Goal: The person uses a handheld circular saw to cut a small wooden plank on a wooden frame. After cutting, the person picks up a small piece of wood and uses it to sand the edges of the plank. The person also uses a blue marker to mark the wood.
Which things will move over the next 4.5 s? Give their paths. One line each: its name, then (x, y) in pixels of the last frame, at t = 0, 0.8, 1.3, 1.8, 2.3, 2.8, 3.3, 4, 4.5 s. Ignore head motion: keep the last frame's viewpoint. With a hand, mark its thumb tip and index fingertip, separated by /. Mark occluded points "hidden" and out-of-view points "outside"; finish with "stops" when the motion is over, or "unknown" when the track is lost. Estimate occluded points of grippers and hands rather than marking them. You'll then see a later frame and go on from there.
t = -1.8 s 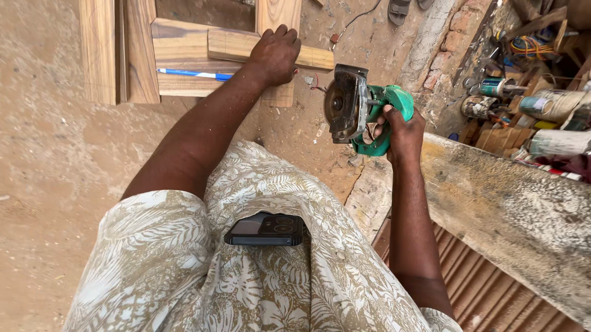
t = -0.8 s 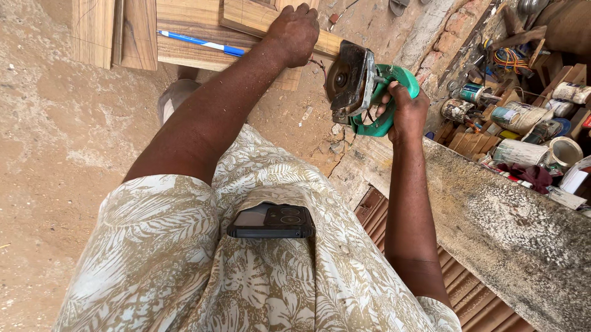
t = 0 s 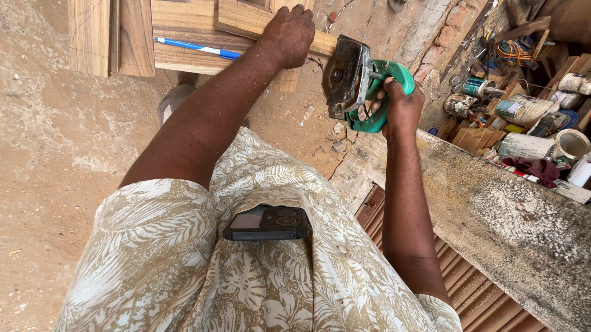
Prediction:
green handheld circular saw: (363, 85) (365, 77) (366, 70) (365, 74) (368, 65) (366, 60) (379, 109) (366, 98) (365, 106)
short wooden plank: (277, 30) (278, 31) (279, 32) (278, 31) (279, 32) (276, 31) (376, 50) (84, 24) outside
left hand: (299, 55)/(300, 30) (299, 60)/(301, 33) (300, 61)/(301, 32) (298, 61)/(300, 33) (296, 62)/(300, 34) (293, 60)/(296, 31) (316, 45)/outside outside outside
right hand: (389, 81)/(386, 83) (391, 73)/(387, 75) (393, 64)/(387, 68) (390, 70)/(386, 73) (392, 58)/(389, 60) (390, 53)/(387, 51) (402, 117)/(401, 112) (388, 106)/(388, 104) (388, 114)/(388, 106)

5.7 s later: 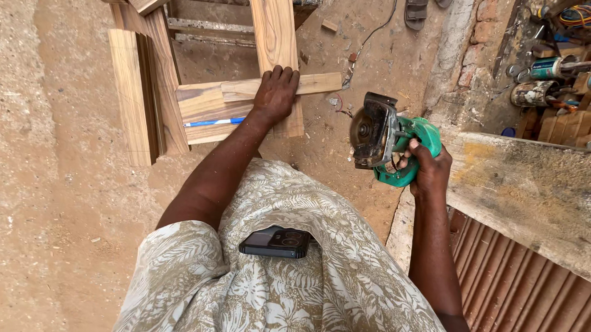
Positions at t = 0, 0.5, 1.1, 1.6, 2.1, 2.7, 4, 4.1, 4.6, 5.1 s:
green handheld circular saw: (390, 140) (374, 118) (369, 110) (370, 110) (368, 107) (367, 102) (380, 112) (385, 119) (384, 129) (380, 130)
short wooden plank: (282, 87) (284, 92) (284, 91) (284, 92) (282, 91) (283, 93) (284, 80) (297, 57) (270, 84) (269, 80)
left hand: (297, 98)/(296, 75) (302, 102)/(299, 79) (298, 97)/(301, 81) (303, 102)/(303, 80) (306, 105)/(303, 80) (306, 105)/(303, 81) (302, 90)/(300, 63) (303, 75)/(291, 40) (254, 79)/(261, 94) (280, 85)/(285, 64)
right hand: (413, 143)/(413, 140) (395, 111)/(395, 111) (390, 99)/(390, 101) (391, 99)/(391, 99) (387, 97)/(387, 99) (387, 93)/(386, 93) (405, 107)/(403, 106) (408, 115)/(407, 115) (404, 128)/(404, 128) (402, 128)/(402, 127)

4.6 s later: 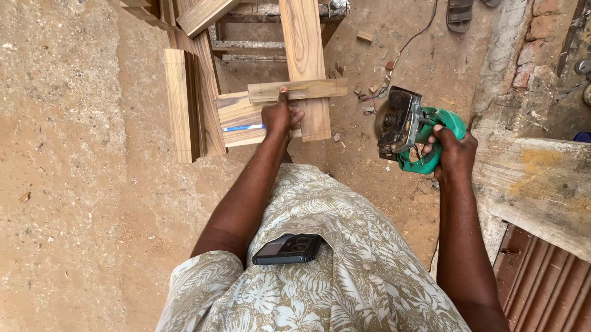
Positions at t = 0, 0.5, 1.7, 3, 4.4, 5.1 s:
green handheld circular saw: (416, 131) (410, 131) (403, 132) (422, 150) (411, 117) (406, 116)
short wooden plank: (297, 89) (297, 86) (166, 95) (165, 147) stops
short wooden plank: (208, 13) (208, 13) hidden (301, 73) (302, 95) (303, 96)
left hand: (285, 87)/(292, 101) (311, 93)/(315, 72) (195, 99)/(164, 89) (302, 84)/(312, 66) (333, 110)/(332, 88) (335, 110)/(334, 88)
right hand: (437, 129)/(437, 129) (434, 128)/(434, 128) (427, 128)/(426, 125) (449, 153)/(450, 150) (435, 110)/(435, 109) (429, 107)/(428, 107)

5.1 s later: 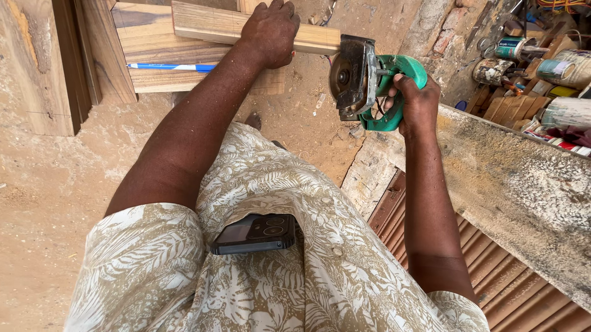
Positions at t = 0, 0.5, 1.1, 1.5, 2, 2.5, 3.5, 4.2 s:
green handheld circular saw: (371, 83) (371, 78) (372, 75) (378, 68) (376, 68) (376, 63) (368, 77) (372, 94)
short wooden plank: (257, 30) (268, 35) (281, 37) (301, 40) (291, 38) (270, 39) (251, 38) (271, 36)
left hand: (287, 52)/(288, 21) (289, 53)/(290, 36) (294, 55)/(294, 34) (302, 53)/(304, 38) (299, 53)/(297, 45) (293, 43)/(294, 33) (272, 54)/(286, 28) (278, 56)/(300, 27)
right hand: (397, 79)/(395, 78) (401, 73)/(398, 72) (402, 68)/(399, 68) (411, 62)/(408, 61) (407, 62)/(404, 62) (406, 56)/(403, 52) (385, 68)/(386, 70) (393, 95)/(392, 92)

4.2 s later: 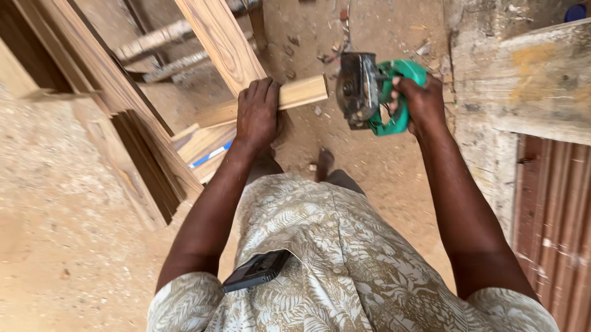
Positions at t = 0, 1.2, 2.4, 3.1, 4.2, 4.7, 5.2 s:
green handheld circular saw: (377, 92) (383, 101) (338, 86) (340, 81) (334, 69) (331, 62) (346, 70)
short wooden plank: (263, 101) (245, 94) (266, 84) (265, 87) (265, 88) (263, 90) (255, 95)
left hand: (278, 111)/(279, 83) (223, 105)/(236, 114) (287, 89)/(275, 71) (287, 84)/(283, 71) (291, 86)/(284, 71) (287, 91)/(280, 73) (284, 98)/(275, 79)
right hand: (398, 81)/(397, 79) (404, 93)/(403, 89) (351, 68)/(353, 69) (356, 61)/(356, 64) (348, 47)/(348, 51) (343, 40)/(345, 40) (370, 52)/(370, 52)

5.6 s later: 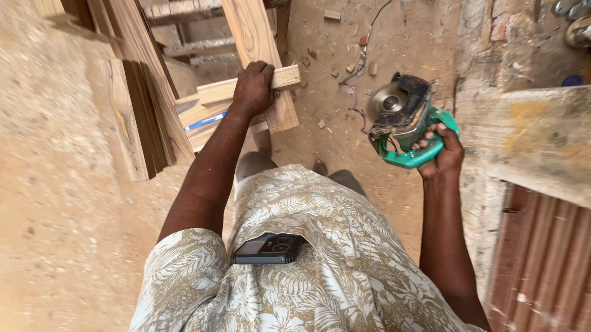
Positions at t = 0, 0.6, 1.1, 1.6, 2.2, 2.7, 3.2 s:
green handheld circular saw: (408, 120) (461, 126) (508, 92) (511, 74) (518, 68) (519, 75) (514, 81)
short wooden plank: (249, 85) (302, 101) (398, 49) (461, 33) (431, 80) (364, 85) (398, 87)
left hand: (275, 90)/(273, 71) (311, 111)/(299, 84) (390, 34)/(399, 20) (466, 41)/(460, 7) (440, 55)/(408, 45) (374, 55)/(349, 67) (409, 68)/(379, 60)
right hand: (441, 125)/(436, 128) (488, 138)/(483, 141) (533, 108)/(527, 114) (527, 94)/(521, 94) (524, 87)/(523, 85) (525, 96)/(525, 91) (518, 100)/(513, 93)

